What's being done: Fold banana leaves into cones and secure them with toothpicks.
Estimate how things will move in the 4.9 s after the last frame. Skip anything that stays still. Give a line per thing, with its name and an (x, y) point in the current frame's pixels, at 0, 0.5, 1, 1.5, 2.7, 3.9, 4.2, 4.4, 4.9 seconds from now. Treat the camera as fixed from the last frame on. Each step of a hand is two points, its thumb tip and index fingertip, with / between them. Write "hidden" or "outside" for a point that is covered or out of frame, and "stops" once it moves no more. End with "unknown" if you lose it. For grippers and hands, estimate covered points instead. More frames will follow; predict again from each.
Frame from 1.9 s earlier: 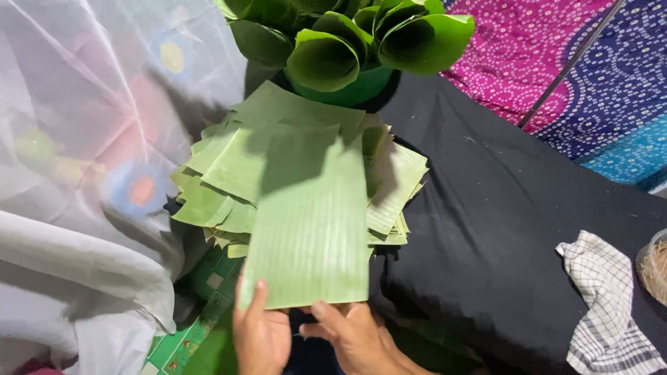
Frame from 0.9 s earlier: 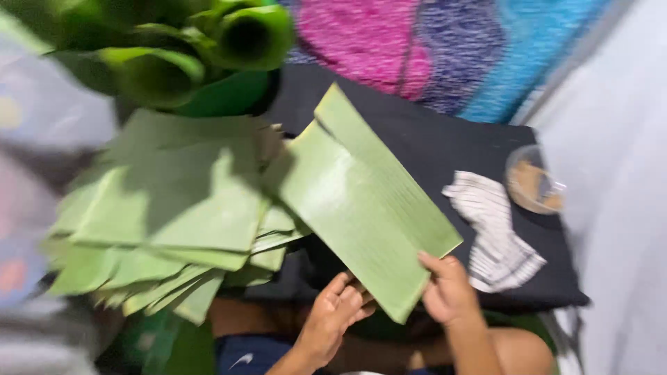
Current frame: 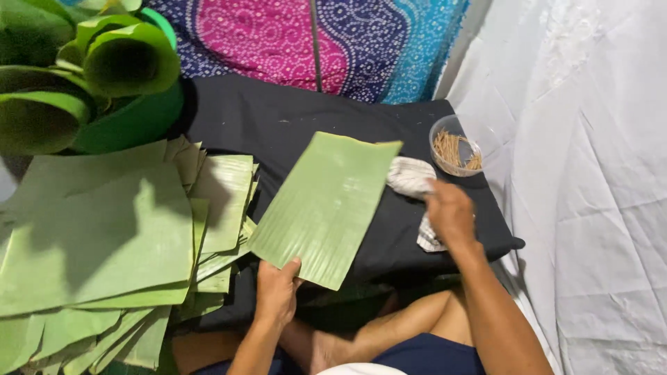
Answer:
split banana leaf sheet: (325, 206) (354, 207) (379, 199) (363, 209) (388, 150) (369, 191) (367, 198) (365, 196) (338, 215)
white checkered cloth: (422, 196) (362, 194) (334, 193) (405, 184) (502, 197) (312, 229) (315, 232) (345, 204) (359, 190)
left hand: (296, 258)/(287, 240) (296, 213)/(294, 200) (297, 218)/(288, 200) (293, 222)/(288, 204) (289, 232)/(292, 193) (310, 292)/(319, 284) (325, 281)/(331, 285) (321, 283)/(326, 282) (298, 269)/(289, 256)
right hand: (429, 197)/(429, 179) (366, 193)/(373, 172) (318, 213)/(316, 186) (404, 184)/(400, 169) (512, 193)/(513, 179) (307, 248)/(298, 228) (312, 249)/(302, 229) (335, 222)/(329, 201) (342, 210)/(343, 197)

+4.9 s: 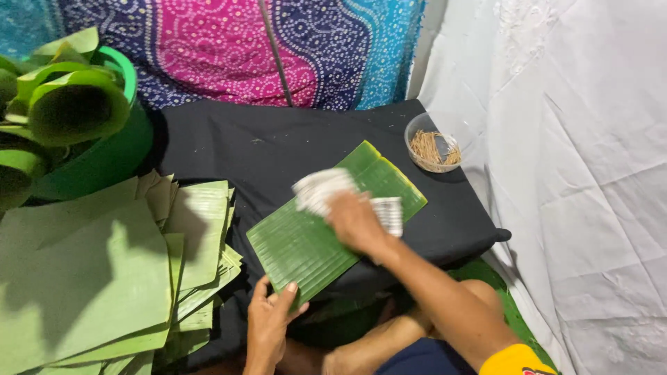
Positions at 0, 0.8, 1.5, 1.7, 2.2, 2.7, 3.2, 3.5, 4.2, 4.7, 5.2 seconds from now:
split banana leaf sheet: (325, 227) (336, 227) (340, 225) (340, 225) (340, 219) (342, 224) (378, 231) (357, 237) (381, 227) (389, 228) (370, 239)
white checkered cloth: (342, 200) (423, 193) (423, 193) (423, 193) (404, 169) (428, 145) (319, 235) (421, 191) (553, 175) (338, 238) (470, 181)
clear plastic tub of toothpicks: (434, 144) (434, 144) (430, 123) (419, 111) (411, 118) stops
left hand: (291, 286)/(282, 273) (287, 296)/(280, 271) (308, 309)/(296, 265) (303, 306)/(301, 268) (292, 290)/(300, 264) (250, 225)/(256, 214) (290, 230)/(294, 219) (279, 230)/(286, 222) (342, 308)/(352, 301) (327, 311)/(344, 297) (288, 278)/(296, 268)
right hand: (331, 220)/(331, 207) (462, 173)/(478, 150) (440, 140)/(444, 134) (428, 137)/(435, 130) (406, 188)/(407, 171) (465, 152)/(456, 115) (312, 258)/(308, 226) (405, 201)/(409, 175) (564, 183)/(565, 162) (332, 254)/(324, 228) (474, 170)/(475, 158)

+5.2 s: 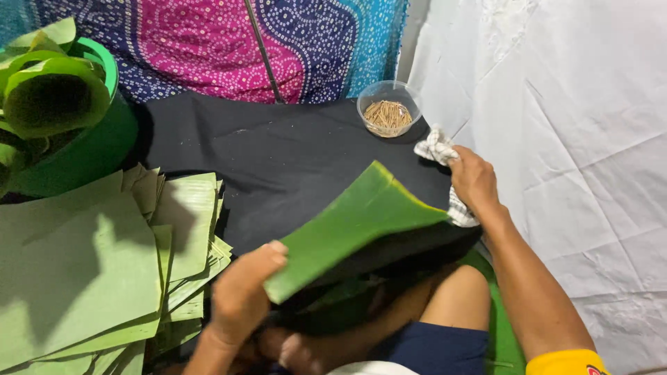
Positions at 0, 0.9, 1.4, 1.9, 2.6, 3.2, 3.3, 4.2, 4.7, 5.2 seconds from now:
split banana leaf sheet: (349, 227) (344, 209) (355, 206) (339, 211) (334, 207) (334, 206) (336, 206) (336, 205) (326, 215) (335, 217)
left hand: (270, 267)/(276, 257) (259, 199)/(264, 189) (263, 208)/(268, 201) (325, 217)/(312, 190) (341, 227)/(332, 204) (341, 226)/(330, 202) (337, 221)/(329, 200) (295, 187)/(300, 184) (304, 181)/(301, 183) (318, 178)/(322, 177)
right hand: (452, 159)/(454, 147) (461, 173)/(404, 175) (491, 193)/(420, 170) (418, 190)/(401, 192) (407, 198)/(403, 185) (407, 203)/(404, 187) (410, 199)/(409, 184) (405, 166)/(383, 161) (458, 153)/(382, 166) (417, 183)/(415, 162)

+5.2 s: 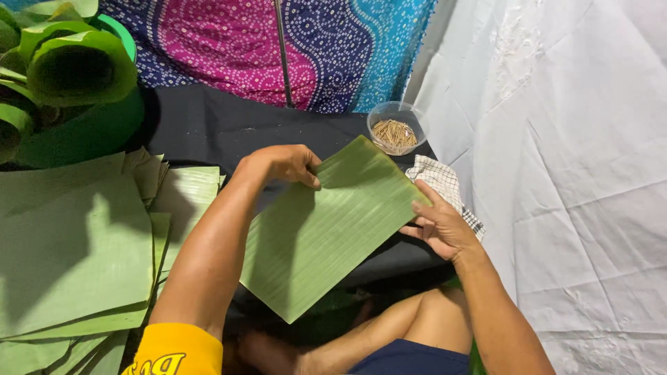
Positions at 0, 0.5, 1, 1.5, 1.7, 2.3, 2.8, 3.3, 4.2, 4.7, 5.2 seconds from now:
split banana leaf sheet: (328, 226) (333, 222) (323, 219) (325, 215) (327, 217) (308, 208) (296, 196) (302, 206) (299, 213) (296, 213) (304, 214)
left hand: (319, 185)/(322, 185) (336, 183)/(343, 177) (333, 193)/(333, 161) (326, 194)/(314, 177) (325, 196)/(313, 178) (343, 239)/(354, 216) (336, 239)/(348, 216) (334, 221)/(336, 205) (302, 163)/(298, 174) (305, 178)/(305, 160) (309, 192)/(322, 182)
right hand: (416, 203)/(414, 183) (418, 213)/(408, 203) (397, 228)/(393, 212) (392, 216)/(385, 193) (398, 210)/(387, 200) (398, 197)/(382, 189) (382, 201)/(370, 192) (377, 208)/(368, 200) (371, 238)/(346, 220) (366, 241)/(346, 224) (383, 229)/(363, 211)

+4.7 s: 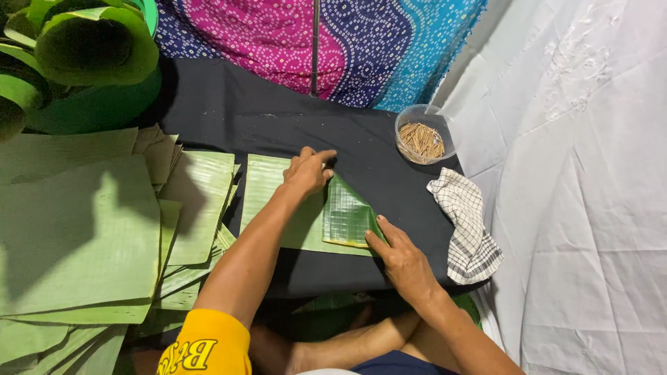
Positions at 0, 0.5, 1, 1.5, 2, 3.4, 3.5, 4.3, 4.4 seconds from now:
split banana leaf sheet: (318, 210) (326, 212) (327, 214) (330, 220) (335, 217) (329, 227) (327, 229) (333, 239) (336, 239)
left hand: (330, 173)/(333, 154) (333, 189)/(348, 179) (329, 190)/(340, 179) (332, 185)/(341, 182) (334, 196)/(336, 183) (330, 193)/(333, 187) (327, 197)/(332, 192) (314, 206)/(323, 196) (314, 205)/(322, 195)
right hand: (389, 252)/(371, 231) (409, 241)/(390, 219) (403, 239)/(392, 227) (407, 244)/(394, 230) (432, 229)/(442, 209) (377, 251)/(374, 229) (377, 259)/(368, 244) (391, 266)/(389, 236) (410, 259)/(403, 230)

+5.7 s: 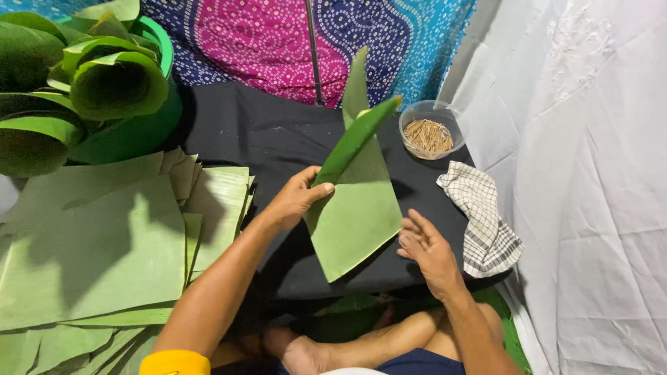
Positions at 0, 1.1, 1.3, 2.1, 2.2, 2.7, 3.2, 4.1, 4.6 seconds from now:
split banana leaf sheet: (354, 193) (387, 190) (399, 189) (337, 192) (341, 193) (356, 178) (300, 196) (199, 308) hidden
stack of cut banana leaves: (99, 245) (99, 245) (99, 245) (99, 245) (99, 245) (88, 236) (79, 216) (109, 239) (117, 244)
left hand: (332, 187)/(334, 178) (284, 222)/(273, 209) (250, 263)/(221, 227) (157, 317)/(150, 254) (155, 312)/(146, 256) (113, 295)/(112, 250) (17, 251)/(15, 238) (143, 312)/(149, 274) (4, 257)/outside
right hand: (405, 239)/(411, 214) (435, 236)/(436, 228) (452, 244)/(451, 228) (392, 235)/(391, 214) (394, 235)/(392, 214) (407, 227)/(405, 207) (357, 234)/(355, 221) (193, 273)/(184, 267) (214, 207)/(213, 202)

